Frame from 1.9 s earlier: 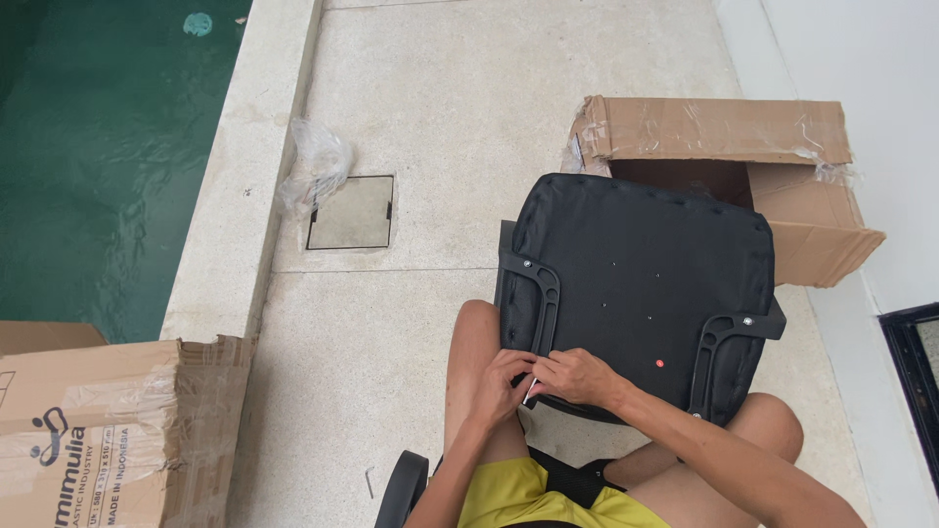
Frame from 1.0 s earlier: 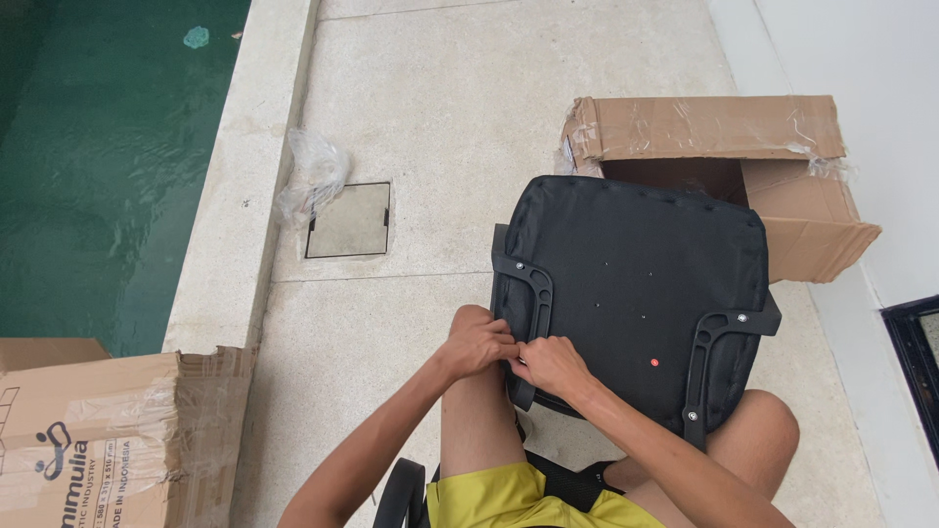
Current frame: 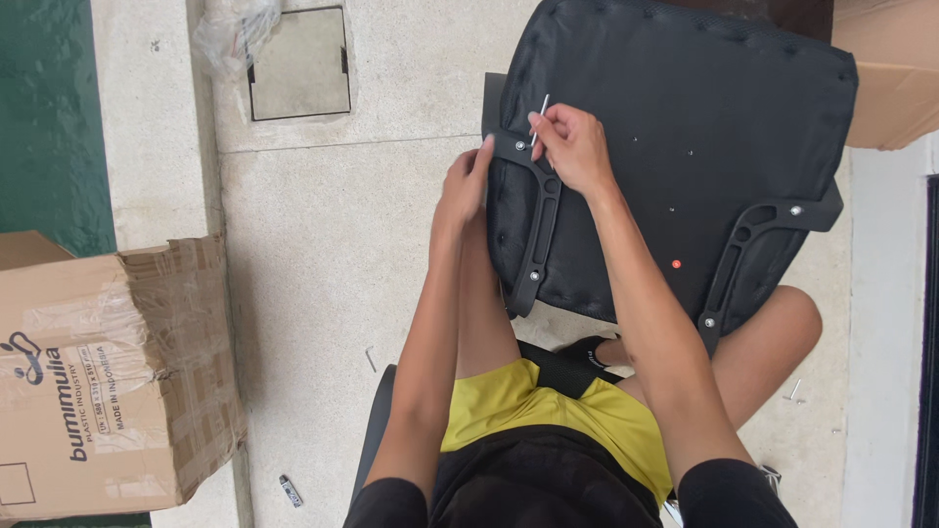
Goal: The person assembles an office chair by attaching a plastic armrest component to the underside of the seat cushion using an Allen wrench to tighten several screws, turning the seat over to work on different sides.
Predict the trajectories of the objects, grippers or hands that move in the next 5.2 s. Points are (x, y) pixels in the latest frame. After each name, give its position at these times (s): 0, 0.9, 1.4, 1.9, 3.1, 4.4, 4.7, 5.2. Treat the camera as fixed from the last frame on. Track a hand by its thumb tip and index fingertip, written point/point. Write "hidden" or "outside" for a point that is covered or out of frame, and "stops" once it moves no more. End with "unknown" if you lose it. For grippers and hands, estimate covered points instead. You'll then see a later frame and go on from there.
silver Allen wrench: (540, 120) (534, 119) (531, 122) (528, 121) (540, 132) (512, 119) (509, 120) (505, 124)
left hand: (502, 140)/(492, 154) (508, 134)/(509, 165) (510, 133)/(512, 169) (510, 137)/(508, 172) (511, 132)/(508, 171) (512, 133)/(514, 168) (513, 134)/(514, 169) (500, 141)/(512, 152)
right hand: (534, 119)/(534, 138) (521, 115)/(532, 144) (522, 124)/(522, 139) (516, 122)/(520, 140) (527, 131)/(532, 143) (515, 136)/(516, 127) stops

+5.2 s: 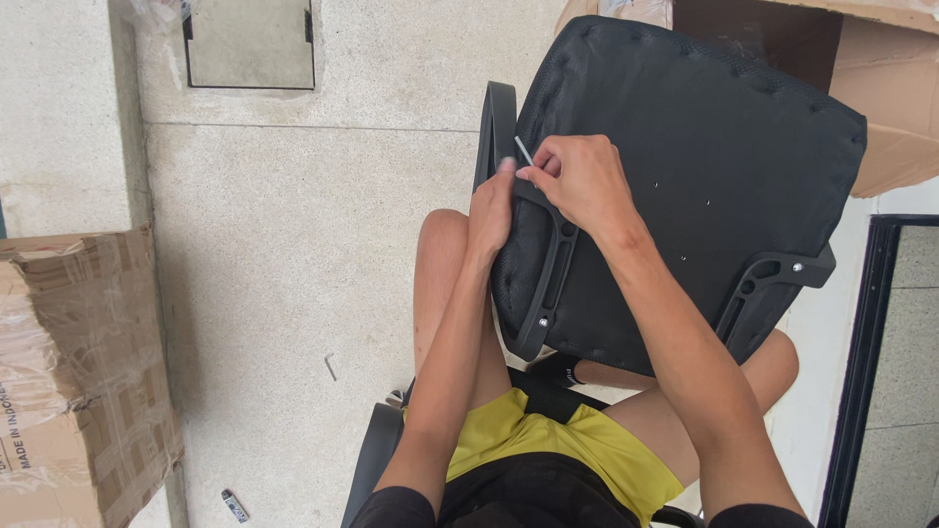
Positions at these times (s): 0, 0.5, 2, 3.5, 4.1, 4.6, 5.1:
black chair seat with armrests: (675, 197) (675, 194) (676, 226) (668, 217) stops
silver Allen wrench: (525, 155) (518, 156) (545, 194) (523, 136) (561, 166) (567, 187) (547, 199)
left hand: (514, 170)/(520, 178) (554, 187)/(511, 165) (544, 171)/(516, 165) (495, 160)/(513, 163) (499, 173)/(514, 180) stops
right hand: (530, 171)/(534, 167) (524, 178)/(530, 148) (550, 208)/(562, 218) (507, 137)/(508, 123) (574, 140)/(593, 164) (582, 183)/(599, 204) (556, 210)/(572, 236)

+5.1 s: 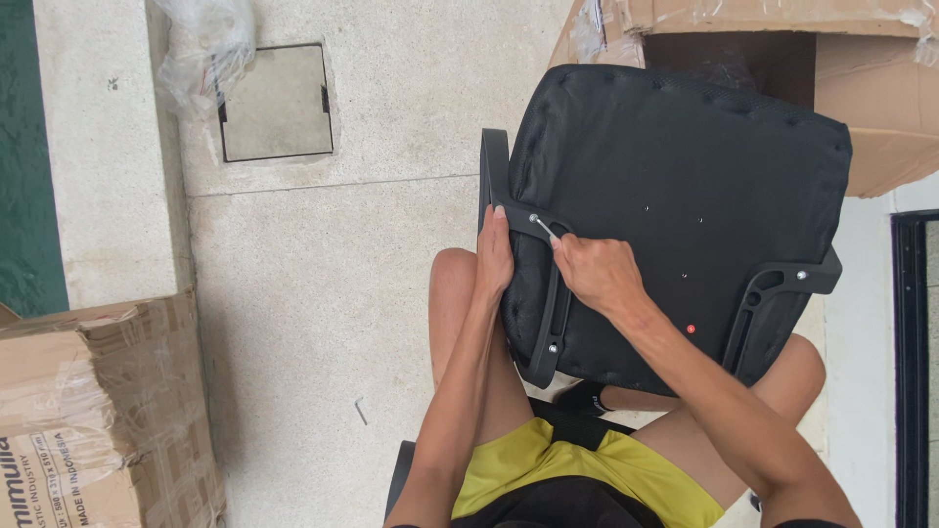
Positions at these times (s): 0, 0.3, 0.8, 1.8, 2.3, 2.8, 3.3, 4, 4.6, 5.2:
black chair seat with armrests: (672, 232) (675, 224) (671, 222) (656, 228) (654, 225) (709, 244) (690, 231) (701, 228) stops
silver Allen wrench: (547, 230) (545, 231) (532, 231) (517, 223) (853, 305) (832, 282) (838, 272) (823, 277) (819, 271) (817, 266)
left hand: (498, 210)/(514, 202) (501, 207)/(503, 201) (503, 206)/(497, 199) (510, 219)/(507, 219) (545, 229)/(497, 208) (679, 291)/(679, 253) (804, 308)/(806, 269) (800, 301)/(811, 265) stops
right hand: (557, 240)/(575, 263) (544, 248)/(562, 267) (525, 242)/(536, 273) (518, 248)/(510, 243) (841, 310)/(822, 306) (837, 288)/(821, 294) (852, 272)/(848, 280) (833, 275)/(830, 283) (830, 274)/(832, 282) (826, 264)/(828, 267)

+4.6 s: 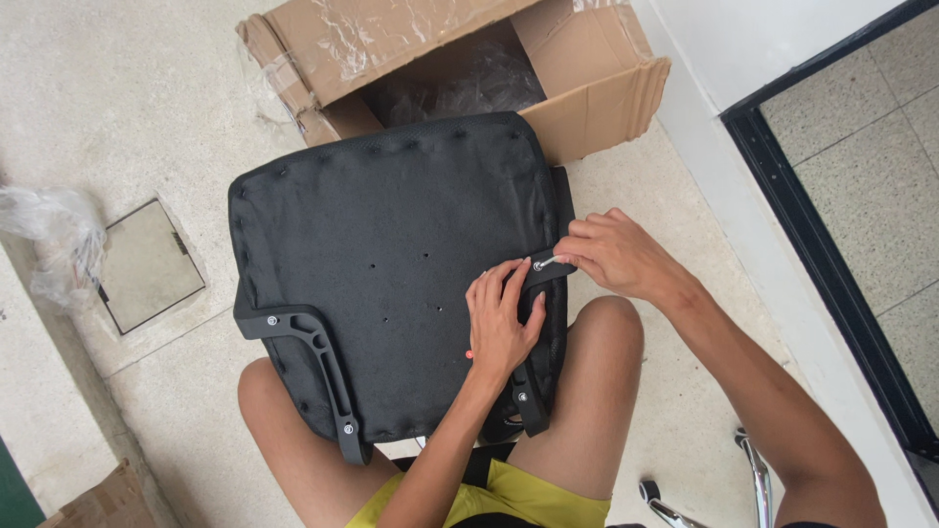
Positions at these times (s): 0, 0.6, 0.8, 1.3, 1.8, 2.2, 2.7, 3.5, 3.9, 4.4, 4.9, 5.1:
black chair seat with armrests: (399, 276) (398, 273) (397, 271) (394, 272) (393, 270) (392, 263) (391, 259) (396, 253) (397, 254) (401, 248) (402, 262) (402, 262)
silver Allen wrench: (552, 260) (549, 255) (553, 258) (550, 271) (541, 274) (536, 266) (527, 271) (521, 249) (530, 228) (554, 229) (550, 228) (549, 327)
left hand: (540, 295)/(530, 261) (541, 295)/(530, 262) (541, 292)/(530, 261) (534, 288)/(528, 260) (543, 296)/(537, 272) (539, 301)/(534, 270) (511, 309)/(521, 277) (507, 247)/(501, 252) (522, 210)/(506, 218) (553, 240)/(535, 239) (520, 245)/(522, 232) (478, 376)/(490, 386)
right hand: (556, 260)/(573, 262) (548, 253)/(565, 249) (552, 255)/(570, 250) (552, 277)/(569, 285) (541, 273)/(547, 296) (527, 288)/(540, 301) (512, 288)/(529, 305) (520, 254)/(541, 265) (528, 245)/(543, 280) (545, 260)/(542, 283) (539, 250)/(561, 286) (542, 343)/(559, 379)

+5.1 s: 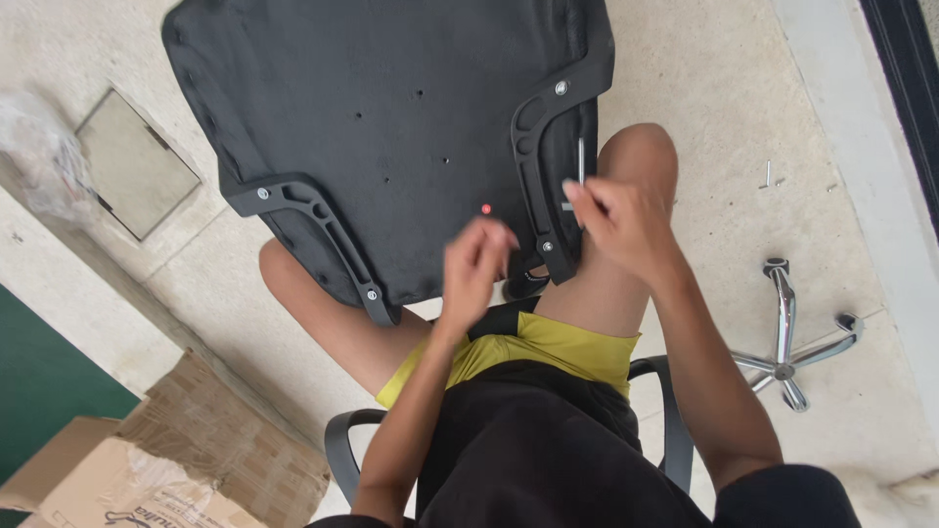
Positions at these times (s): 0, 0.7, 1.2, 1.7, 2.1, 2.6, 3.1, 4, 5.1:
silver Allen wrench: (581, 166) (556, 301) (571, 263) (560, 257) (559, 264) (563, 256) (560, 269) (549, 261) (561, 252)
left hand: (502, 231)/(517, 241) (549, 322)/(550, 330) (545, 293)/(552, 302) (553, 279)/(551, 274) (547, 250)/(544, 240) (552, 238)/(552, 247) (555, 230)/(550, 232) (525, 240)/(546, 242) (564, 229)/(555, 236)
right hand: (573, 186)/(593, 225) (560, 306)/(561, 293) (578, 266)/(571, 264) (565, 259)/(561, 255) (562, 267)/(555, 263) (564, 258)/(564, 261) (563, 272)/(579, 278) (558, 272)/(560, 280) (564, 258)/(578, 268)

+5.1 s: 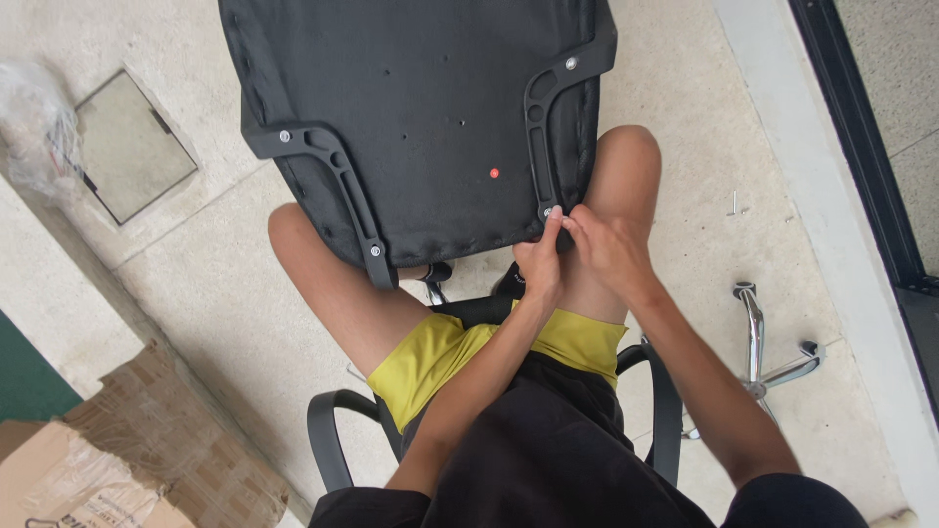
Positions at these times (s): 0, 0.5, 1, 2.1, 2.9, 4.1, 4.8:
black chair seat with armrests: (418, 85) (420, 84) (420, 84) (422, 87) (425, 83) (430, 85) (429, 143)
silver Allen wrench: (563, 219) (519, 238) (566, 235) (562, 220) (561, 220) (540, 148) (550, 238)
left hand: (565, 204)/(555, 214) (503, 250)/(517, 265) (515, 250)/(525, 246) (551, 220)/(553, 216) (548, 227)/(544, 206) (410, 177)/(357, 136) (436, 243)/(390, 208)
right hand: (567, 222)/(578, 236) (511, 246)/(497, 259) (577, 242)/(567, 234) (568, 215)/(570, 223) (565, 223)/(571, 237) (527, 157)/(532, 168) (539, 242)/(536, 244)

